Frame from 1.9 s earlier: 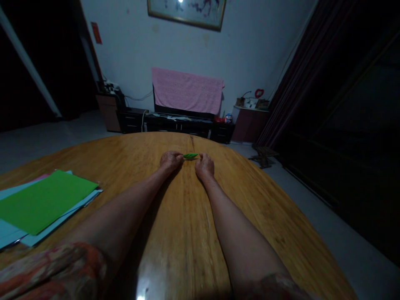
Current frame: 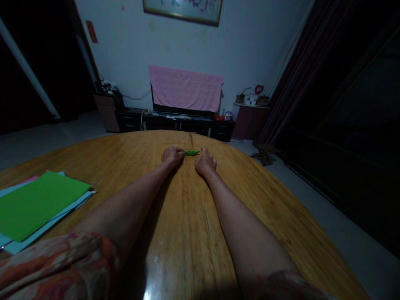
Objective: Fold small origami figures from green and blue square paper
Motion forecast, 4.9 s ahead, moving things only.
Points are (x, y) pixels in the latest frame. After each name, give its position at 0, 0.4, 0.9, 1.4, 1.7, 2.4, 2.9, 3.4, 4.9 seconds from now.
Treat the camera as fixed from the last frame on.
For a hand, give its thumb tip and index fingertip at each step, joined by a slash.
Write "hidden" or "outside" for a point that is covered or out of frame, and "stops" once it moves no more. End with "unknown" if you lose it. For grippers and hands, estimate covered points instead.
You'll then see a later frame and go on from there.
stack of green, pale blue and pink paper: (39, 205) (39, 205) (39, 205) (39, 205) (39, 205) (39, 205) (39, 205) (39, 205) (24, 195)
left hand: (184, 153)/(184, 152) (185, 153)/(184, 152) (183, 152)/(182, 150) (181, 151)/(180, 150) (181, 151)/(180, 149) (174, 152)/(174, 148) (169, 163)/(170, 157) (150, 175)/(154, 170) (53, 196)/(58, 196)
right hand: (199, 159)/(201, 148) (199, 159)/(200, 148) (199, 159)/(199, 148) (197, 158)/(197, 147) (196, 158)/(195, 146) (197, 157)/(199, 145) (196, 164)/(199, 153) (166, 177)/(170, 165) (73, 202)/(77, 200)

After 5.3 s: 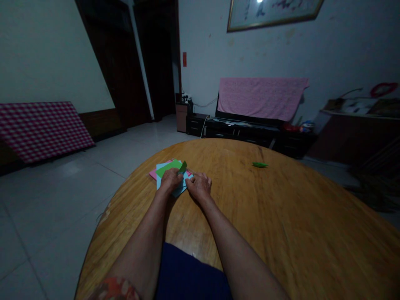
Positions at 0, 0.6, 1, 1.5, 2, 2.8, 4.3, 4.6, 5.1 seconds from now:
left hand: (180, 175)/(180, 176) (186, 181)/(183, 177) (182, 180)/(183, 176) (188, 189)/(183, 172) (180, 179)/(183, 173) (188, 186)/(185, 174) (187, 180)/(184, 175) (188, 180)/(184, 175) (184, 177)/(183, 176)
right hand: (187, 180)/(189, 185) (191, 177)/(189, 181) (193, 171)/(191, 175) (200, 174)/(196, 171) (198, 179)/(194, 177) (197, 179)/(190, 174) (196, 179)/(191, 174) stops

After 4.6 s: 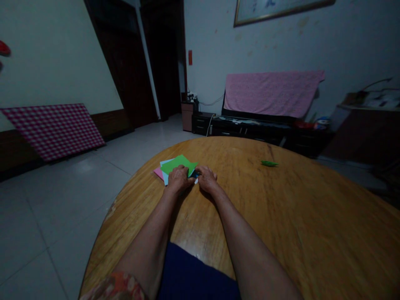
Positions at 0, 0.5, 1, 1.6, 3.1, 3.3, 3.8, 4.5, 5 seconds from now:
blue paper sheet: hidden (194, 177) (194, 177) (194, 177) (193, 178) (192, 177) (194, 180) (197, 185) (203, 184)
right hand: (200, 177)/(193, 171) (202, 175)/(196, 169) (199, 176)/(194, 172) (195, 180)/(191, 175) (195, 179)/(192, 173) (196, 174)/(192, 176) (194, 175)/(193, 173) (213, 177)/(211, 182) (219, 179)/(217, 178)

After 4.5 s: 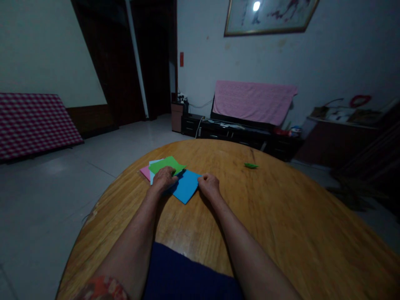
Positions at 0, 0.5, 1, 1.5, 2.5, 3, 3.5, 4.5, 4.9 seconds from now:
stack of green, pale blue and pink paper: (164, 167) (165, 168) (165, 170) (172, 175) stops
blue paper sheet: (186, 186) (192, 185) (206, 172) (184, 171) (179, 176) (180, 177) (182, 176) (200, 179) (220, 181)
thin bunch of blue paper sheets: (186, 186) (192, 185) (206, 172) (184, 171) (178, 176) (180, 177) (179, 174) (180, 175) (175, 174)
left hand: (176, 177)/(176, 171) (176, 178)/(177, 173) (180, 174)/(176, 170) (145, 167)/(147, 161) (160, 170)/(157, 165) (164, 169)/(162, 164) (168, 172)/(171, 170) (173, 169)/(173, 167) (207, 188)/(215, 182)
right hand: (201, 178)/(200, 183) (207, 180)/(205, 180) (219, 177)/(217, 175) (196, 171)/(195, 172) (195, 176)/(197, 170) (196, 181)/(191, 172) (184, 186)/(181, 187) (214, 191)/(209, 189) (228, 194)/(224, 191)

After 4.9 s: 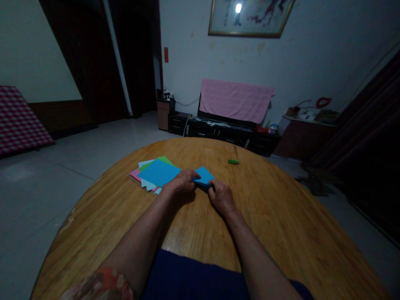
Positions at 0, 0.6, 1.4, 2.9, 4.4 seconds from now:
blue paper sheet: (204, 177) (206, 183) (209, 183) (207, 182) (210, 180)
left hand: (192, 185)/(200, 178) (193, 189)/(195, 191) (198, 181)/(199, 177) (198, 180)/(196, 176) (199, 177)/(194, 179)
right hand: (212, 188)/(208, 186) (215, 196)/(211, 194) (218, 187)/(218, 184) (212, 187)/(214, 183) (219, 176)/(217, 177)

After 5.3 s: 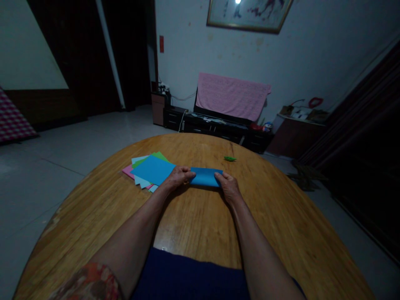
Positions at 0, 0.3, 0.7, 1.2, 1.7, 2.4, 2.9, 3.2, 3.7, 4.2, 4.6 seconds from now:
blue paper sheet: (206, 178) (205, 178) (206, 178) (204, 183) (202, 186) (203, 183) (208, 185) stops
left hand: (196, 174)/(191, 176) (197, 174)/(190, 177) (196, 175)/(191, 177) (194, 177)/(192, 179) (196, 179)/(197, 179) (196, 179)/(193, 177) (197, 181)/(197, 181) (198, 181)/(199, 182) (199, 180)/(200, 174) (200, 182)/(203, 183) (204, 184)/(204, 182)
right hand: (216, 173)/(214, 175) (216, 173)/(213, 174) (216, 173)/(213, 175) (213, 178)/(213, 183) (212, 179)/(209, 183) (214, 177)/(213, 182) (220, 180)/(218, 181) (221, 182)/(219, 183) (220, 181)/(219, 182) (220, 183)/(216, 181) (213, 184)/(214, 181)

